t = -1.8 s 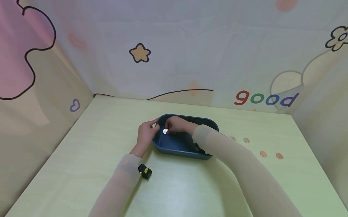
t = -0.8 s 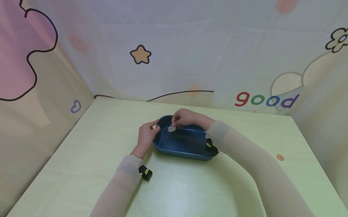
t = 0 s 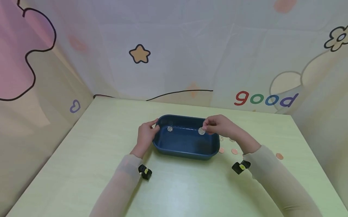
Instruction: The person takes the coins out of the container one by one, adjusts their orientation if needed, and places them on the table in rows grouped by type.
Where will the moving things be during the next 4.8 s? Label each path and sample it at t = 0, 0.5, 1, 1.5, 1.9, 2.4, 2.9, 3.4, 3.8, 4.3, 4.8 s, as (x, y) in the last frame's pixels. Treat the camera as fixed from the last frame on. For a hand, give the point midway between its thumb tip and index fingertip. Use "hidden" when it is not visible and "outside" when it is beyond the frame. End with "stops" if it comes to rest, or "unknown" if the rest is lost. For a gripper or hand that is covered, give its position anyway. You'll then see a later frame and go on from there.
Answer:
silver coin: (202, 131) (233, 130) (251, 133) (259, 137) (261, 138) (260, 141) stops
right hand: (203, 128) (232, 128) (249, 130) (257, 134) (259, 135) (259, 138) stops

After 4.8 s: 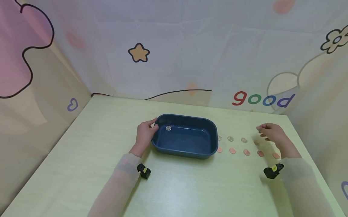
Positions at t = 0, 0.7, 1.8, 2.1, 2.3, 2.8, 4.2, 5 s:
silver coin: (169, 128) (169, 128) (169, 128) (169, 128) (169, 128) (168, 130) (169, 133) (183, 119)

